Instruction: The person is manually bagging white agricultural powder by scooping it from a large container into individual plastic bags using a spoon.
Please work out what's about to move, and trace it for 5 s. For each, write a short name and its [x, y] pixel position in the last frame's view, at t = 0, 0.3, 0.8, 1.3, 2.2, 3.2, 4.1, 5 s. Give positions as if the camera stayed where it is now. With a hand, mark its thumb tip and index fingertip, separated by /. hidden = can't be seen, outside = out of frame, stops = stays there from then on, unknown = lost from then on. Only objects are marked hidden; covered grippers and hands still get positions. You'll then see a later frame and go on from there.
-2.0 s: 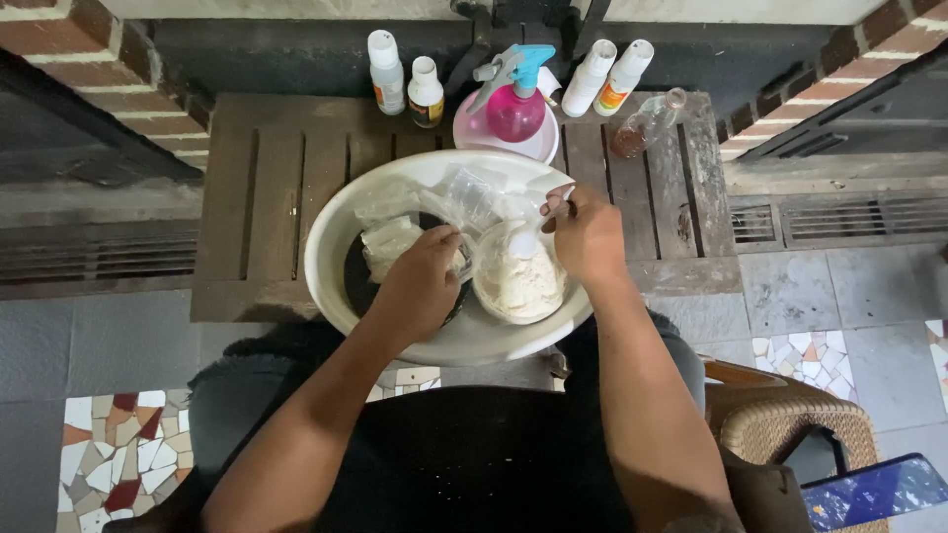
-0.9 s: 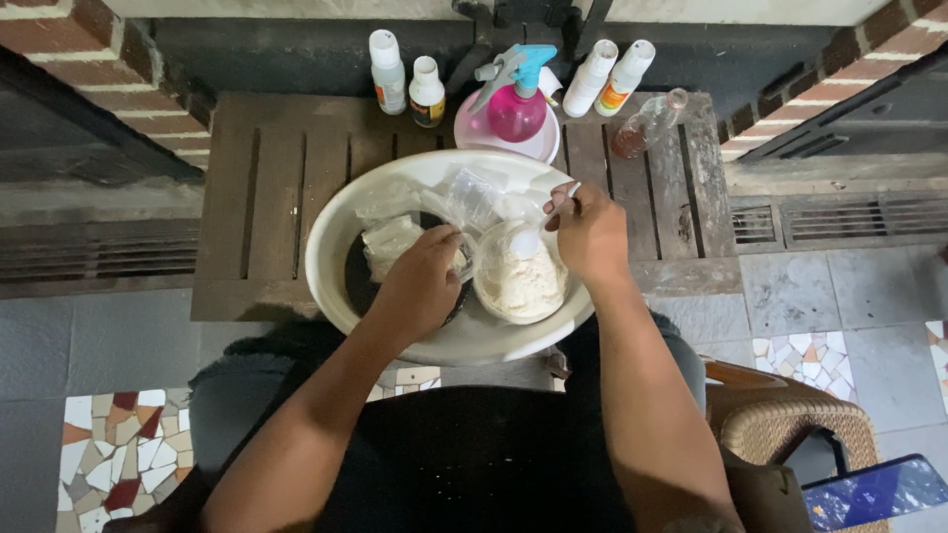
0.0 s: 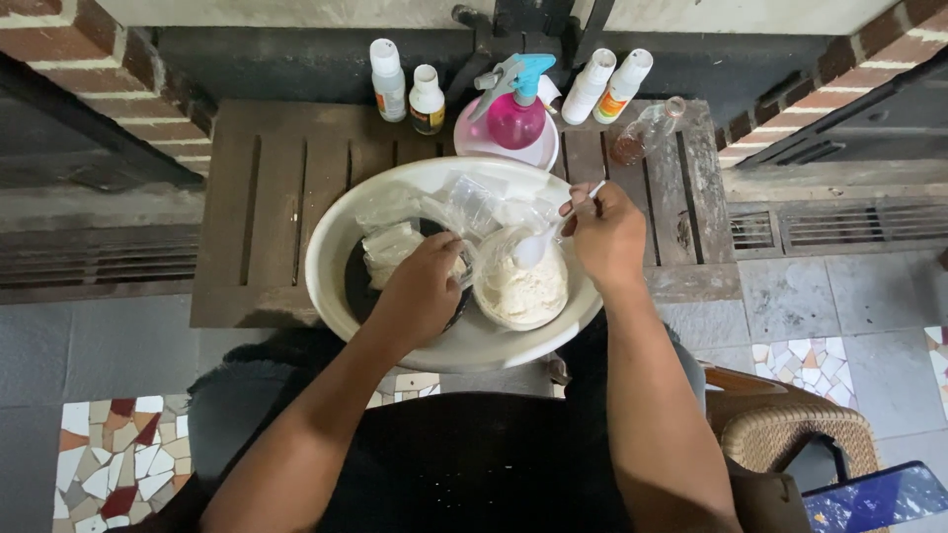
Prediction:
white plastic spoon: [557, 225] [544, 226] [540, 231] [540, 232] [548, 229] [555, 227] [556, 230] [537, 229]
right hand: [585, 196]/[573, 197] [563, 204]/[554, 206] [558, 206]/[548, 209] [554, 207]/[546, 211] [567, 200]/[556, 207] [574, 200]/[565, 202] [590, 195]/[575, 196] [543, 211]/[539, 218]

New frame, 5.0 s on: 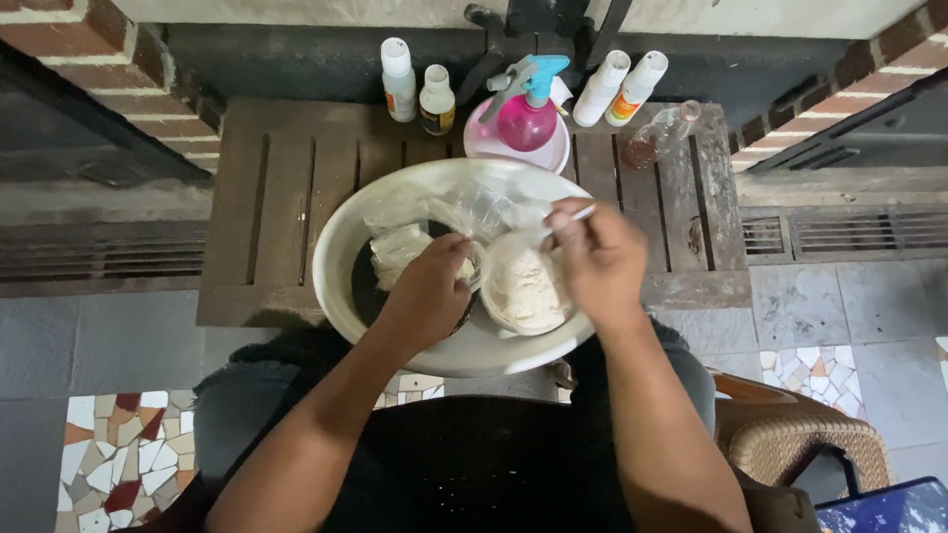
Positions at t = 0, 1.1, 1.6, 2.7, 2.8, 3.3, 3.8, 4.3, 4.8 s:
white plastic spoon: [548, 232] [565, 233] [568, 235] [575, 234] [578, 232] [554, 236] [548, 231] [556, 239] [560, 238]
left hand: [459, 283]/[468, 250] [458, 283]/[467, 249] [460, 282]/[467, 248] [460, 284]/[467, 248] [461, 283]/[468, 248] [462, 282]/[470, 248] [444, 276]/[458, 246] [440, 269]/[461, 242] [450, 264]/[465, 236]
right hand: [554, 215]/[550, 221] [586, 201]/[578, 213] [579, 209]/[570, 214] [594, 201]/[584, 204] [598, 200]/[586, 204] [592, 201]/[576, 201] [575, 205]/[569, 195] [577, 223]/[597, 210] [495, 269]/[499, 230]

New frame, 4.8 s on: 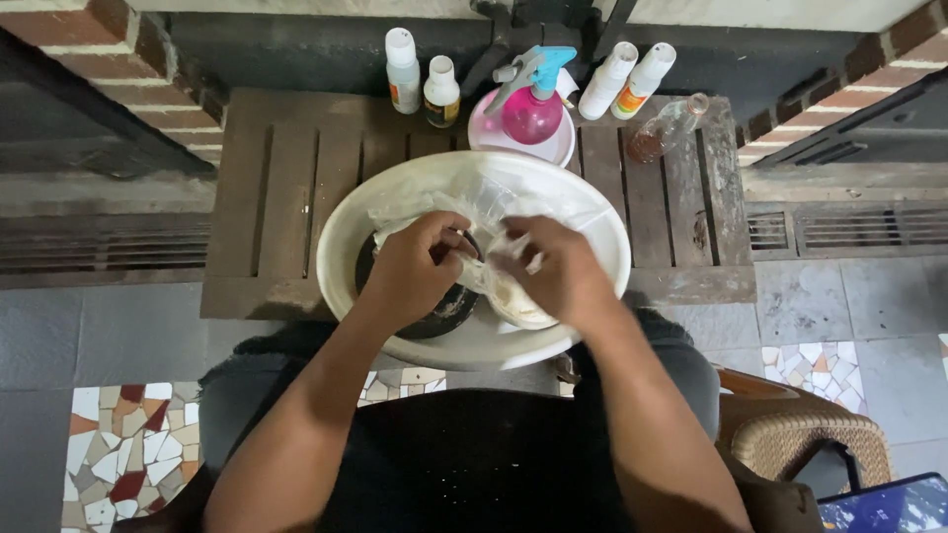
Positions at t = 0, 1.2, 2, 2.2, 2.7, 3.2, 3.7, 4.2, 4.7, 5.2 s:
small clear plastic bag: [472, 271] [478, 251] [474, 267] [465, 268] [423, 297] [424, 290] [427, 288] [429, 299] stops
bunch of small powder-filled bags: [390, 237] [390, 237] [390, 237] [390, 237] [390, 237] [390, 237] [390, 237] [405, 249] stops
left hand: [455, 256]/[470, 229] [457, 249]/[460, 238] [453, 261]/[458, 252] [449, 259]/[449, 257] [398, 278]/[385, 306] [409, 265]/[386, 236] [405, 256]/[400, 269] [388, 247]/[389, 255] [387, 248]/[387, 248] [389, 243]/[380, 254]
right hand: [500, 262]/[504, 223] [502, 250]/[510, 255] [496, 264]/[503, 264] [488, 263]/[492, 257] [438, 292]/[440, 282] [448, 284]/[446, 270] [451, 287]/[452, 277] [453, 294]/[453, 288] stops

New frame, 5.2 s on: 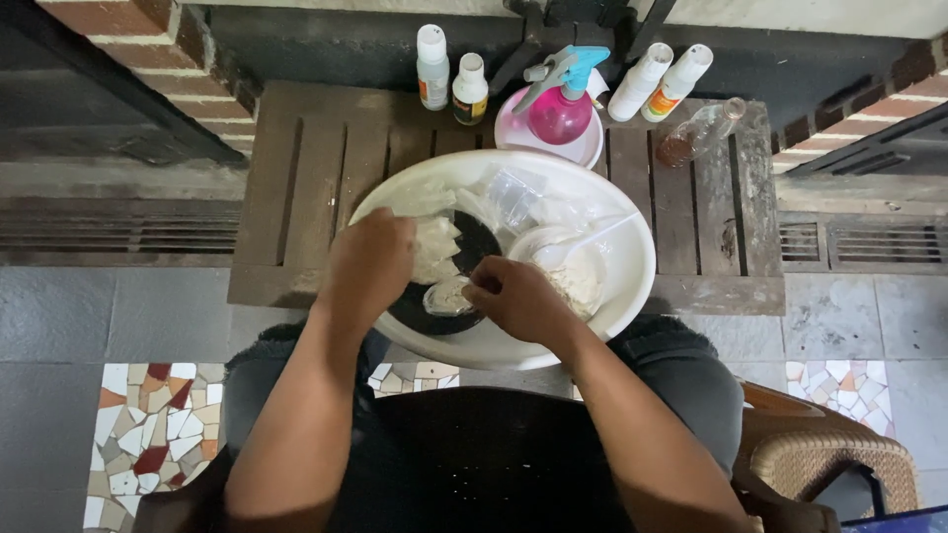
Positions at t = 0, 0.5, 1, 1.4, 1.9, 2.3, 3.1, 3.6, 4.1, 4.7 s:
small clear plastic bag: [447, 298] [479, 267] [486, 263] [485, 270] [489, 266] [489, 265] [492, 257] [491, 260] [495, 258] [501, 259]
left hand: [411, 238]/[402, 249] [475, 265]/[466, 256] [469, 257]/[461, 275] [472, 265]/[476, 267] [480, 268]/[487, 256] [474, 264]/[489, 259] [481, 265]/[484, 256] [479, 272]/[488, 250] [490, 263]/[496, 247] [491, 269]/[501, 244]
right hand: [473, 293]/[472, 283] [494, 259]/[499, 262] [504, 256]/[513, 234] [499, 261]/[489, 253] [506, 277]/[498, 268] [505, 265]/[495, 251] [503, 267]/[498, 258] [502, 276]/[495, 269] [606, 233]/[591, 223] [609, 237]/[607, 237]

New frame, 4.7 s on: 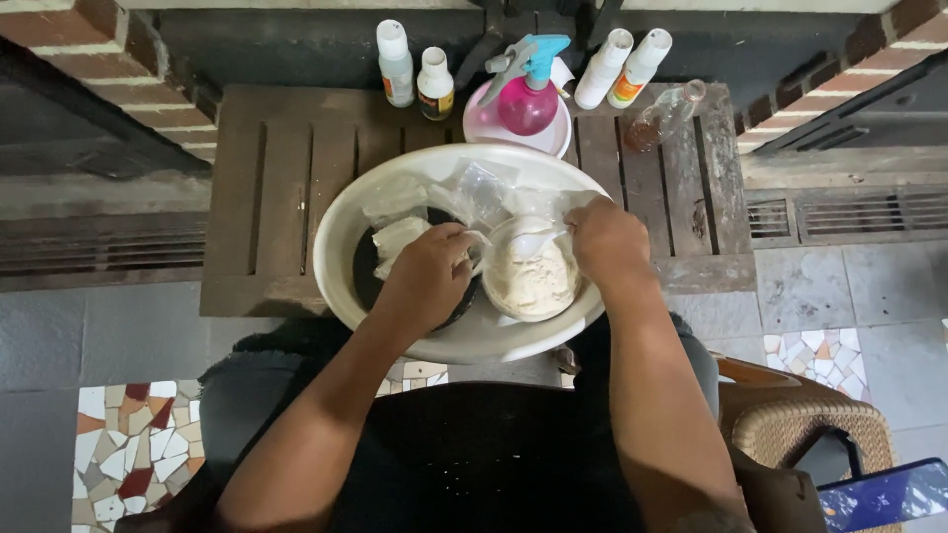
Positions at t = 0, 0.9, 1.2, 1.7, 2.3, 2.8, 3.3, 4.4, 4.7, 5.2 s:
white plastic spoon: [563, 230] [550, 223] [551, 226] [565, 233] [529, 231] [507, 235] [552, 211] [564, 209] stops
right hand: [582, 223]/[580, 224] [567, 218]/[557, 220] [565, 223]/[553, 224] [592, 218]/[576, 218] [556, 228]/[538, 229] [500, 243]/[493, 228] [573, 184]/[567, 189] [580, 183]/[581, 195] stops

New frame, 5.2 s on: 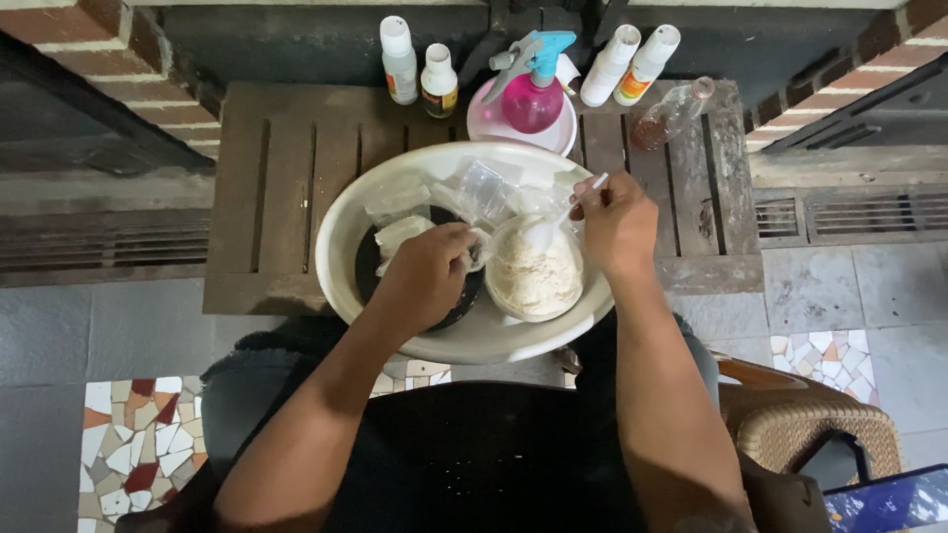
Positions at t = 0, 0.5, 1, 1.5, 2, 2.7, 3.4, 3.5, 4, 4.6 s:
white plastic spoon: [564, 213] [576, 213] [535, 215] [496, 244] [525, 228] [549, 213] [536, 221] [536, 221] [558, 220] [537, 221]
right hand: [581, 184]/[584, 199] [610, 181]/[602, 190] [573, 190]/[567, 194] [491, 244]/[489, 237] [521, 222]/[521, 226] [559, 189]/[559, 203] [544, 199]/[544, 208] [547, 197]/[545, 209] [585, 186]/[572, 203] [566, 199]/[554, 209]

